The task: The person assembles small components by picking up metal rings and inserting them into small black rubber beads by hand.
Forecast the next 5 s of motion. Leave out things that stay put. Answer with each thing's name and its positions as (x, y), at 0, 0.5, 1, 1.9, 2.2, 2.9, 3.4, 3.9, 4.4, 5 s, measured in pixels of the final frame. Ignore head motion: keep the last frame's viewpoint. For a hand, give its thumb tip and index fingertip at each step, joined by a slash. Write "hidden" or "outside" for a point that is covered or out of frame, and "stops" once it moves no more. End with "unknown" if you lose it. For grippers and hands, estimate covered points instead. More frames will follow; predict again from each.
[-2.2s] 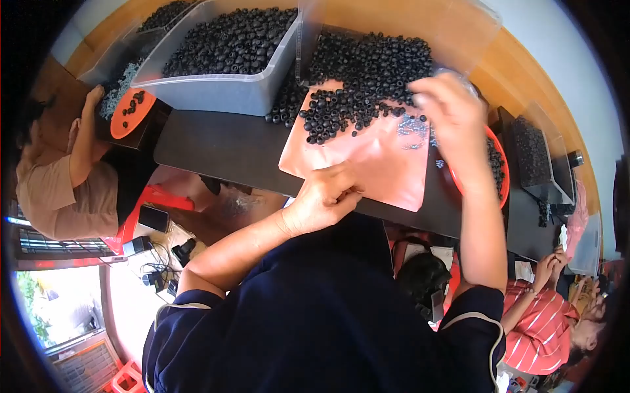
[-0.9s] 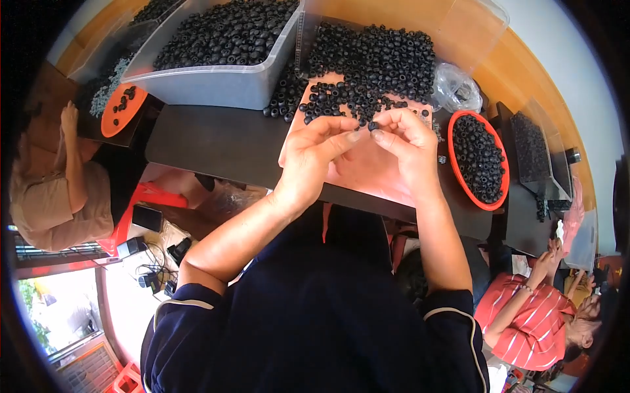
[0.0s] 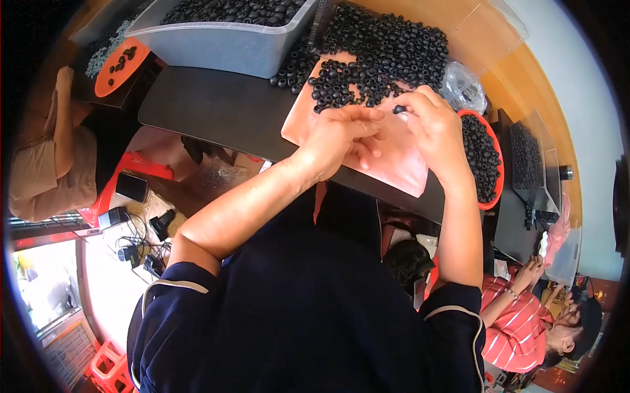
small black rubber bead: (399, 109) (386, 122) (389, 124) (378, 144) (375, 150) (422, 137) stops
left hand: (374, 124)/(381, 120) (376, 123)/(380, 127) (381, 130)/(382, 134) (374, 149)/(372, 156) (373, 156)/(367, 158) (365, 106)/(362, 101) unknown
right hand: (404, 118)/(400, 107) (391, 127)/(386, 116) (395, 137)/(396, 121) (384, 153)/(389, 143) (377, 158)/(381, 151) (416, 130)/(422, 110) (554, 193)/(586, 170) (540, 137)/(563, 112) (544, 128)/(565, 103) (537, 114)/(555, 90)

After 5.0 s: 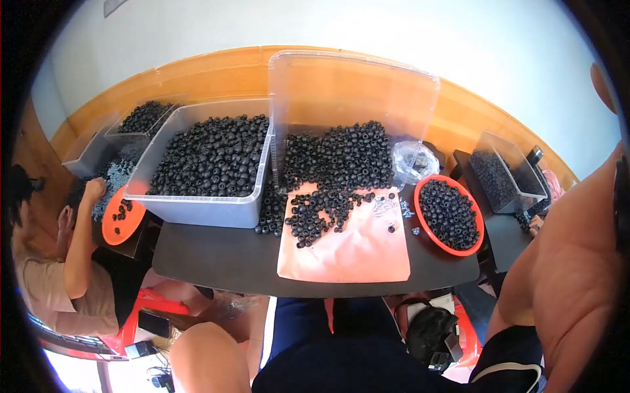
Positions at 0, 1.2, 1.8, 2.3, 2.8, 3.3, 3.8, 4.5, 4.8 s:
right hand: (447, 191)/(452, 164) (462, 211)/(470, 191) (471, 236)/(479, 223) (469, 227)/(477, 215) (416, 235)/(411, 222) (421, 233)/(417, 228) (422, 237)/(419, 228) (423, 233)/(422, 227) (424, 232)/(424, 226)

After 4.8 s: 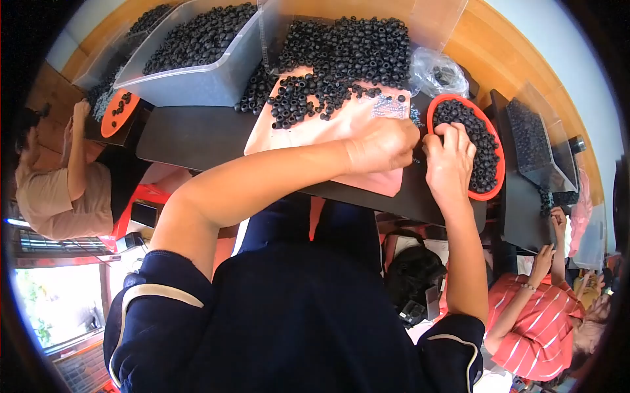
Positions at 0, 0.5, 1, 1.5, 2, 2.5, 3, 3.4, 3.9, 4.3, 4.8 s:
small metal ring: hidden hidden hidden hidden (364, 96) (367, 101) (369, 104) stops
left hand: (405, 153)/(405, 145) (347, 123)/(349, 118) (340, 138)/(341, 134) (372, 133)/(370, 127) (361, 91)/(367, 100) (365, 104)/(370, 91) (364, 108)/(362, 99) (371, 111)/(369, 105) (368, 112)/(366, 114) (367, 105)/(363, 107) (363, 101)/(369, 106)
right hand: (430, 147)/(431, 141) (430, 150)/(431, 143) (413, 167)/(412, 154) (402, 131)/(402, 117) (370, 102)/(370, 92) (375, 104)/(374, 102) (374, 99)/(372, 108) (380, 96)/(377, 107) (375, 100)/(378, 107) (378, 101)/(376, 105) (379, 104)/(379, 102)

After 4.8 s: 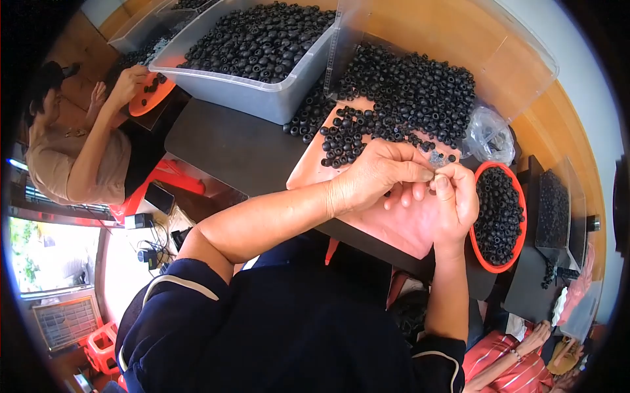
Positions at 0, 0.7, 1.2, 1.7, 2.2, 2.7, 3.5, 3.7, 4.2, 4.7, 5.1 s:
left hand: (427, 174)/(430, 178) (423, 175)/(421, 184) (418, 171)/(416, 177) (405, 184)/(397, 184) (399, 183)/(400, 181) (423, 176)/(425, 180) (420, 176)/(418, 187) (418, 174)/(419, 185) (421, 179)/(425, 168) (423, 184)/(416, 177) (421, 182)/(419, 182)
right hand: (439, 178)/(440, 175) (433, 180)/(437, 176) (438, 180)/(444, 175) (434, 178)/(434, 173) (422, 180)/(420, 173) (428, 182)/(434, 169) (430, 177)/(429, 174) (432, 176)/(429, 174) (439, 172)/(432, 174) stops

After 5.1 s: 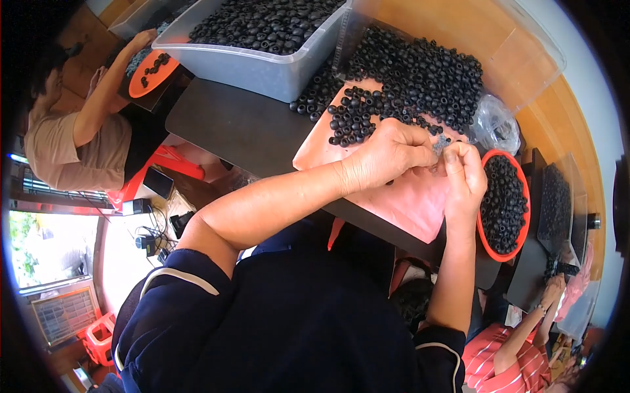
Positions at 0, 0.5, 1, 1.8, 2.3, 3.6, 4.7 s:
left hand: (432, 162)/(429, 163) (419, 152)/(418, 149) (410, 162)/(409, 159) (429, 158)/(427, 163) (430, 155)/(428, 163) (414, 172)/(409, 167) (430, 159)/(428, 155)
right hand: (449, 149)/(445, 155) (450, 152)/(447, 152) (435, 159)/(436, 152) (430, 164)/(440, 153) (434, 162)/(436, 153) (445, 169)/(442, 162) (440, 155)/(440, 162)

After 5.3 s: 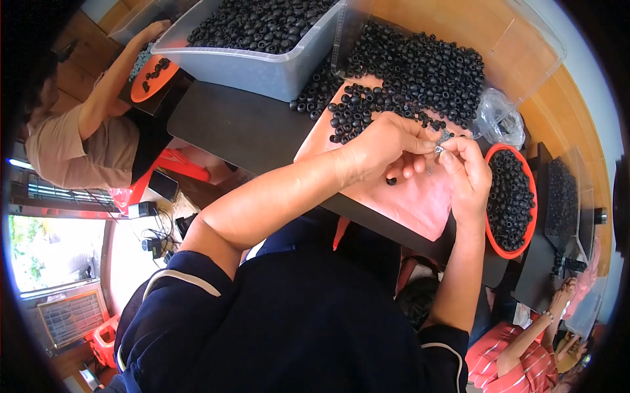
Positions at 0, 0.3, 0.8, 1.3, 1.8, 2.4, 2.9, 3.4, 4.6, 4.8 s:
small black rubber bead: (391, 180) (391, 180) (391, 180) (391, 180) (391, 180) (391, 180) (391, 180) (397, 167) (378, 182) (384, 182)
left hand: (432, 144)/(431, 157) (429, 150)/(428, 147) (426, 149)/(437, 141) (430, 155)/(437, 149) (423, 150)/(423, 140) (414, 141)/(411, 133) (356, 192)/(353, 189) (354, 195)/(351, 188) (363, 179)/(371, 182) (368, 178)/(377, 182)
right hand: (445, 152)/(445, 149) (452, 148)/(450, 145) (443, 154)/(440, 154) (445, 154)/(439, 157) (453, 148)/(453, 150) (445, 157)/(444, 151) (401, 184)/(403, 175) (407, 171)/(403, 163) (366, 193)/(377, 175) (370, 191)/(381, 174)

